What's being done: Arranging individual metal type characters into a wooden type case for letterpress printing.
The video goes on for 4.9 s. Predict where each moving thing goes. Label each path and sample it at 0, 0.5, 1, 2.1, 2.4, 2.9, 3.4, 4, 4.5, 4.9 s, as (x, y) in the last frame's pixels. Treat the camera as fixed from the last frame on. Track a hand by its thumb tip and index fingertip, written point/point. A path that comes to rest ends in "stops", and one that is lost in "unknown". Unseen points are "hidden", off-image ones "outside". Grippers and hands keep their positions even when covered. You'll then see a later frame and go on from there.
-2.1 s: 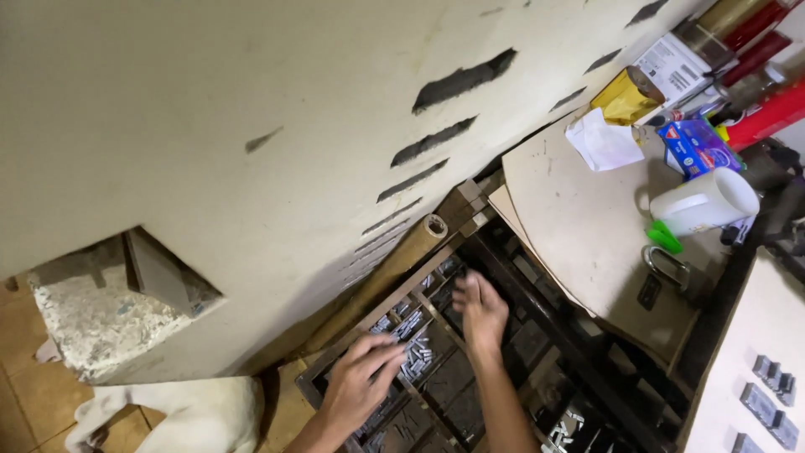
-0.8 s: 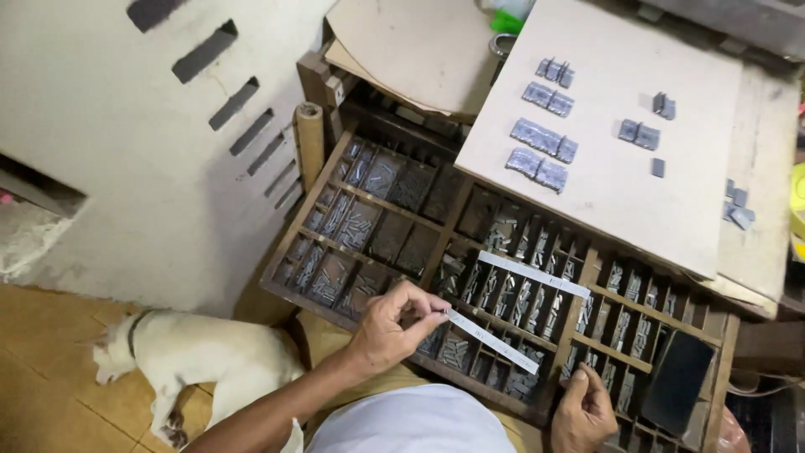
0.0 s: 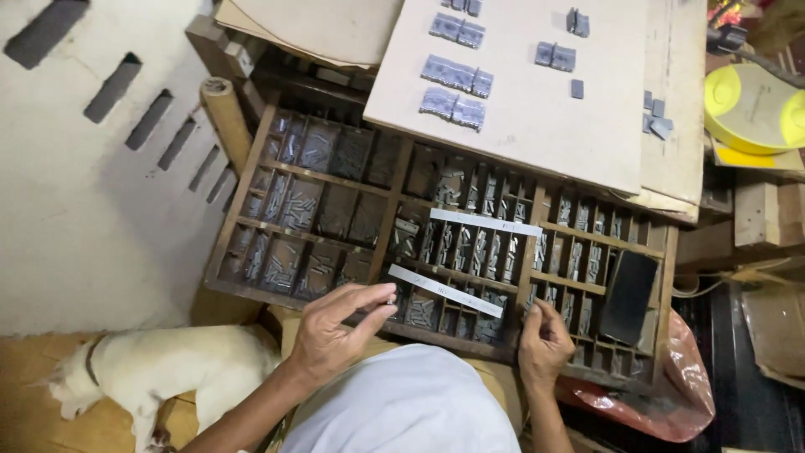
small stack of metal type: (391, 298) (374, 299) (372, 302) (224, 257) (208, 235) (220, 223) (231, 226) (245, 225) (255, 228) (265, 225)
left hand: (393, 315)/(392, 289) (375, 311)/(373, 289) (372, 309)/(371, 292) (228, 266)/(221, 251) (222, 244)/(195, 224) (232, 231)/(211, 213) (241, 235)/(223, 216) (251, 234)/(243, 220) (259, 234)/(255, 221) (265, 229)/(265, 217)
right hand: (535, 310)/(533, 301) (494, 325)/(501, 302) (502, 322)/(503, 302) (310, 119)/(329, 123) (300, 116)/(325, 127) (309, 109)/(335, 120) (311, 110)/(338, 120) (304, 107)/(322, 115) (295, 104)/(311, 109) (291, 100)/(314, 121)

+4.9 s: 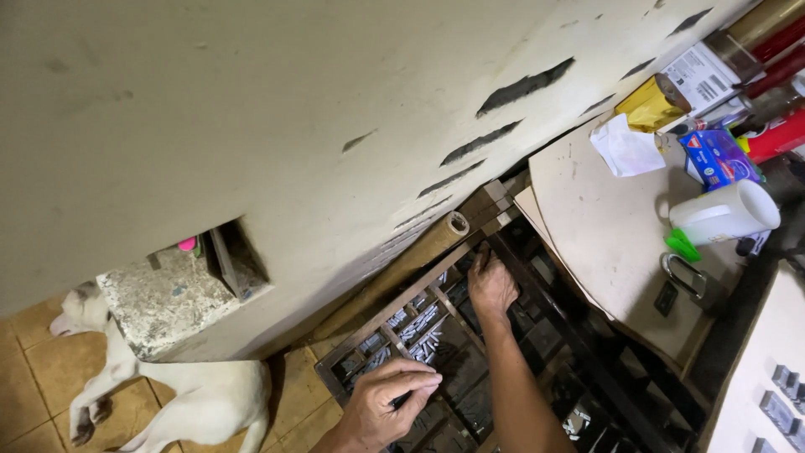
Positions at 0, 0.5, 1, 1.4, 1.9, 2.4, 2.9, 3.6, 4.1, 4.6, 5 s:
small stack of metal type: (436, 383) (436, 383) (446, 382) (494, 438) outside outside outside outside outside (372, 444) (374, 448)
metal type piece: hidden hidden (480, 360) (492, 415) (502, 450) hidden hidden hidden hidden hidden hidden
left hand: (434, 386)/(441, 376) (435, 388)/(442, 377) (448, 389)/(449, 373) (493, 445)/(498, 428) outside/(510, 445) outside outside outside outside outside/(374, 434) (376, 452)/(374, 433)
right hand: (483, 247)/(482, 267) (484, 249)/(481, 269) (493, 355)/(485, 354) (504, 418)/(498, 410) (507, 451)/(495, 433) outside outside outside (407, 368)/(413, 379) (385, 345)/(385, 349) (381, 339)/(387, 349)

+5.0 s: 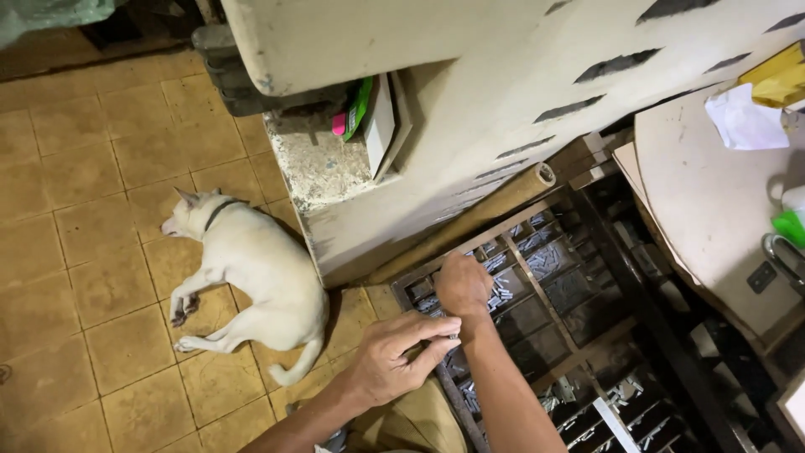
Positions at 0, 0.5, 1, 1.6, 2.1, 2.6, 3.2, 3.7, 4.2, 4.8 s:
small stack of metal type: (454, 335) (457, 338) (456, 337) (455, 337) (456, 342) (456, 341) (486, 360) (521, 402) (479, 401) (469, 385)
metal type piece: hidden hidden hidden hidden hidden hidden (526, 366) (526, 397) hidden hidden
left hand: (454, 340)/(457, 321) (457, 346)/(461, 324) (457, 345)/(461, 324) (455, 348)/(462, 328) (456, 350)/(462, 330) (454, 346)/(461, 332) (484, 364)/(492, 355) (515, 409)/(532, 388) (475, 406)/(488, 392) (465, 390)/(477, 374)
right hand: (446, 274)/(449, 284) (454, 275)/(448, 287) (435, 285)/(448, 294) (441, 280)/(451, 293) (443, 283)/(450, 291) (448, 280)/(444, 288) (536, 376)/(538, 358) (539, 411)/(527, 399) (479, 315)/(479, 333) (446, 278)/(438, 283)

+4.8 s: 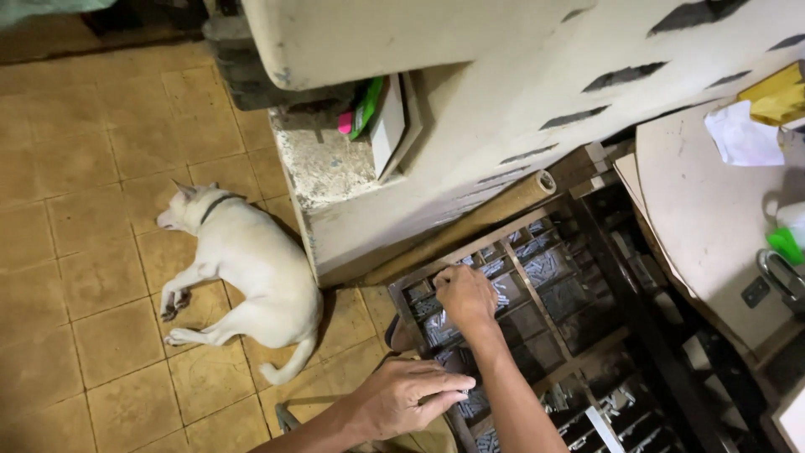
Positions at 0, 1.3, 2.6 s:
small stack of metal type: (465, 390) (509, 408) (506, 419)
metal type piece: hidden (523, 396) (509, 420)
left hand: (461, 395)/(473, 379) (506, 413)/(516, 406) (504, 428)/(518, 405)
right hand: (444, 282)/(435, 287) (539, 403)/(531, 394) (528, 424)/(511, 416)

